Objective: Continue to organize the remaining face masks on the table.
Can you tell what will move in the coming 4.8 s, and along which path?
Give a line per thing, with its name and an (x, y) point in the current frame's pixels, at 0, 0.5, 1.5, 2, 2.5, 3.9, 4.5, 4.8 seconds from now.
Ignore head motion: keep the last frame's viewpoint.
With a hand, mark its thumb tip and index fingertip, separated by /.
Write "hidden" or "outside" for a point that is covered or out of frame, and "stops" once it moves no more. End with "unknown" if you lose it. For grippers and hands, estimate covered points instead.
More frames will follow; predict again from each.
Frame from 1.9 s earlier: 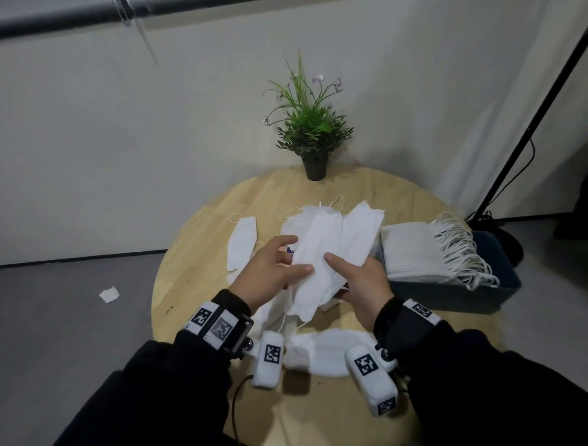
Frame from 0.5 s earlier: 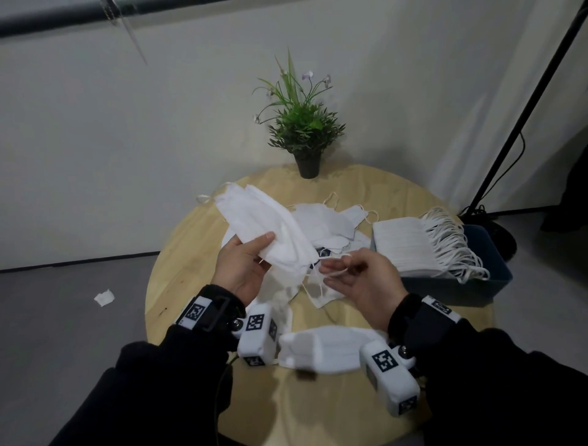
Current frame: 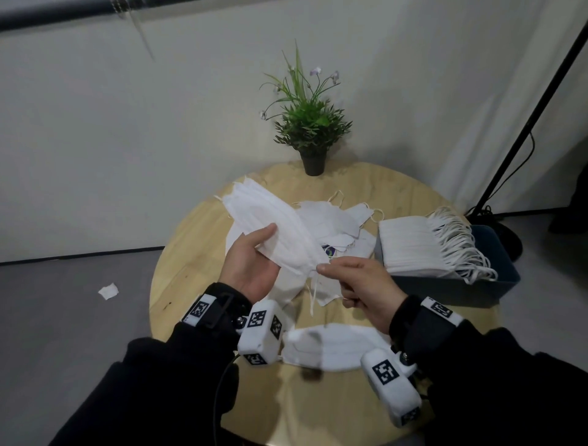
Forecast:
white face mask: (275, 227) (270, 233) (334, 338) (339, 345) (339, 343) (329, 345) stops
white face mask: hidden hidden (283, 286) (283, 286) (283, 286) (284, 284) (308, 246) (342, 224)
left hand: (276, 227)/(284, 222) (274, 231)/(273, 224) (251, 331)/(247, 333) (263, 340)/(264, 342) (304, 370)/(311, 340) (269, 265)/(267, 265) (304, 242)/(299, 247) (330, 213)/(334, 221)
right hand: (318, 268)/(326, 272) (326, 266)/(321, 282) (420, 326)/(416, 320) (405, 326)/(408, 309) (372, 362)/(350, 311) (329, 284)/(326, 284) (323, 255)/(321, 264) (352, 233)/(352, 230)

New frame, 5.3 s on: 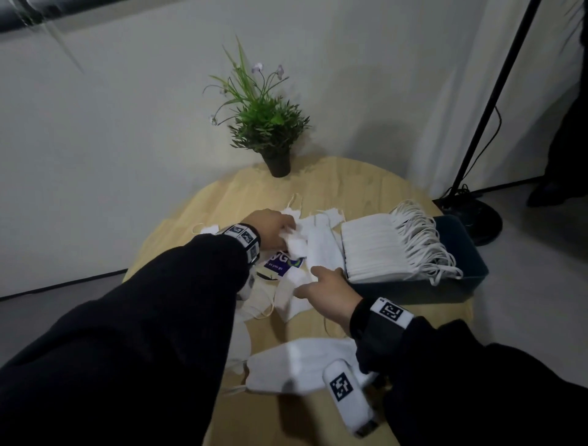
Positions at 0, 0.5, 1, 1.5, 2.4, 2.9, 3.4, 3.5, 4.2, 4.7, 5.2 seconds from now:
white face mask: (322, 246) (293, 275) (280, 266) (291, 275) (299, 245) (292, 253) (291, 271) (291, 273) (257, 321) (263, 335) hidden
white face mask: (296, 239) (212, 246) (205, 266) (216, 250) (261, 293) (267, 289) (224, 263) (230, 261) (254, 305) (270, 313) (278, 313)
left hand: (287, 247)/(292, 228) (210, 223)/(204, 240) (171, 241)/(175, 262) (190, 218)/(190, 238) (241, 280)/(265, 267) (276, 271)/(271, 261) (218, 253)/(200, 232) (221, 253)/(207, 226) (247, 307)/(255, 273) (263, 320)/(263, 312) (229, 325)/(230, 311)
right hand: (297, 288)/(310, 272) (297, 297)/(301, 286) (291, 263)/(299, 241) (301, 269)/(312, 240) (290, 268)/(290, 261) (268, 274)/(275, 274) (287, 286)/(297, 255) (288, 284)/(286, 269) (323, 254)/(326, 273) (297, 314)/(318, 314) (356, 263)/(358, 271)

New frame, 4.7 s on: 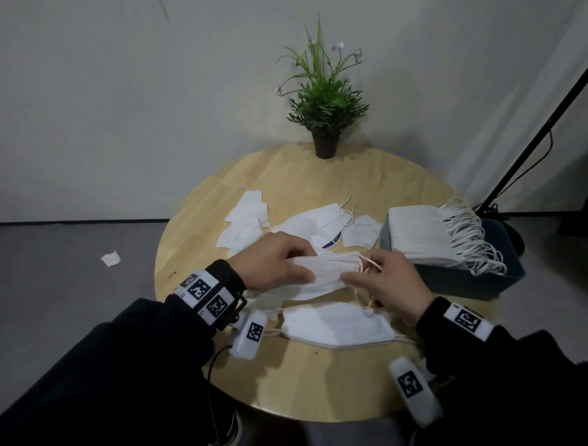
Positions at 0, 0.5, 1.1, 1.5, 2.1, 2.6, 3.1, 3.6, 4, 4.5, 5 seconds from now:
white face mask: (312, 274) (322, 275) (337, 310) (339, 320) (338, 323) (341, 321) (331, 325) (337, 322) stops
white face mask: (307, 223) (307, 223) (307, 223) (307, 223) (307, 223) (307, 223) (307, 223) (307, 223) (331, 216) (338, 201) (384, 193)
left hand: (314, 275)/(314, 268) (281, 273)/(281, 263) (247, 300)/(242, 288) (250, 312)/(249, 300) (287, 308)/(280, 292) (308, 343)/(317, 319) (319, 320)/(320, 310) (314, 286)/(316, 287) (329, 224)/(316, 200) (328, 221)/(318, 209) (392, 187)/(391, 183)
right hand: (344, 276)/(365, 279) (410, 240)/(415, 246) (424, 301)/(421, 297) (429, 321)/(420, 313) (377, 319)/(382, 290) (369, 338)/(348, 293) (345, 325)/(342, 297) (340, 306)/(344, 308) (339, 265)/(341, 273) (344, 263)/(343, 269) (365, 209)/(363, 216)

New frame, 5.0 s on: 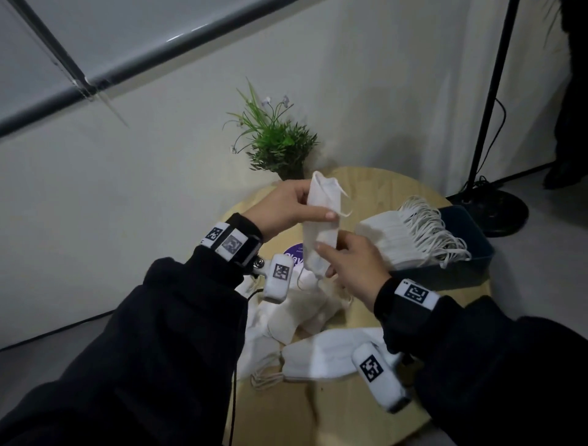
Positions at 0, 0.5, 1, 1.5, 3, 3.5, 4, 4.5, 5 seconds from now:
white face mask: (322, 223) (358, 214) (334, 241) (302, 285) (295, 315) (299, 324) (295, 316) hidden hidden
white face mask: hidden (310, 265) (249, 199) (253, 288) (291, 306) (295, 316) (292, 306) (301, 309) (332, 350)
left hand: (332, 213)/(332, 209) (306, 271)/(300, 257) (241, 193)/(245, 181) (266, 270)/(269, 269) (294, 315)/(294, 305) (304, 323)/(304, 313) (258, 317)/(259, 312) (176, 289)/(183, 291) (251, 357)/(248, 353)
right hand: (317, 239)/(320, 245) (356, 221)/(353, 233) (335, 241)/(330, 245) (304, 282)/(300, 280) (307, 319)/(314, 322) (319, 295)/(327, 298) (370, 254)/(378, 258) (403, 288)/(399, 287) (408, 312)/(405, 319)

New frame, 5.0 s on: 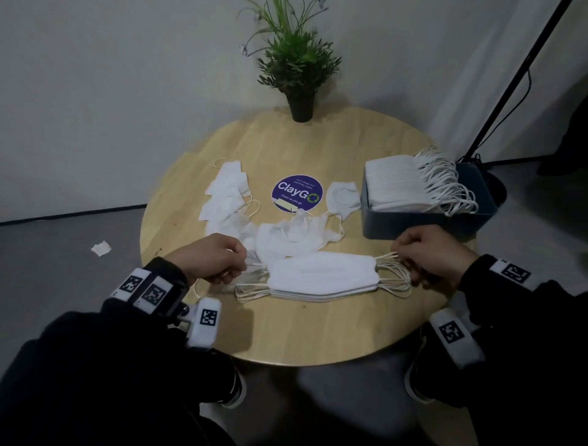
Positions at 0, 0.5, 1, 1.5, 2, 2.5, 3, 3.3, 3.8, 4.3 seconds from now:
small folded white mask: (222, 205) (222, 205) (222, 205) (222, 205) (222, 205) (222, 205) (231, 201) (266, 166) (308, 185) (308, 185)
white face mask: (227, 178) (227, 178) (227, 178) (227, 178) (227, 178) (227, 178) (227, 178) (227, 178) (234, 179) (256, 174)
left hand: (240, 268)/(239, 264) (267, 267)/(256, 252) (293, 300)/(296, 276) (295, 301)/(296, 276) (300, 278)/(302, 272) (293, 268)/(302, 266) (237, 222)/(225, 199) (263, 174)/(261, 175) (237, 204)/(205, 184) (248, 180)/(216, 182)
right hand: (400, 252)/(396, 258) (360, 264)/(363, 239) (352, 290)/(331, 255) (351, 293)/(331, 257) (332, 271)/(325, 256) (330, 272)/(327, 260) (314, 228)/(317, 235) (309, 229)/(311, 234) (312, 233)/(316, 239) (309, 237)/(311, 242)

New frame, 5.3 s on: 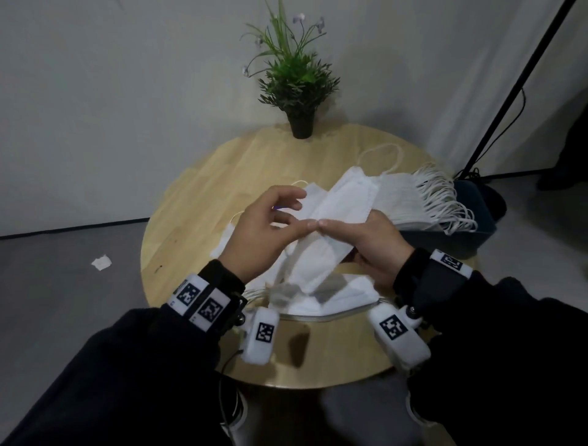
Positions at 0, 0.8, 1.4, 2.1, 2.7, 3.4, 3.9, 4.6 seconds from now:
stack of white face masks: (329, 299) (329, 299) (329, 299) (329, 299) (326, 297) (325, 302) (324, 287) (289, 278)
white face mask: (331, 230) (324, 280) (316, 299) (320, 299) (322, 298) (321, 306) (321, 288) (283, 284)
left hand: (314, 220)/(305, 199) (253, 283)/(254, 280) (228, 298)/(226, 293) (236, 300)/(233, 297) (295, 323)/(305, 285) (303, 309)/(306, 284) (321, 310)/(315, 278) (295, 289)/(292, 277)
right hand: (320, 224)/(316, 214) (376, 259)/(378, 270) (391, 279)/(405, 294) (404, 295)/(416, 308) (360, 312)/(341, 264) (354, 302)/(353, 295) (335, 302)/(332, 281) (370, 213)/(387, 225)

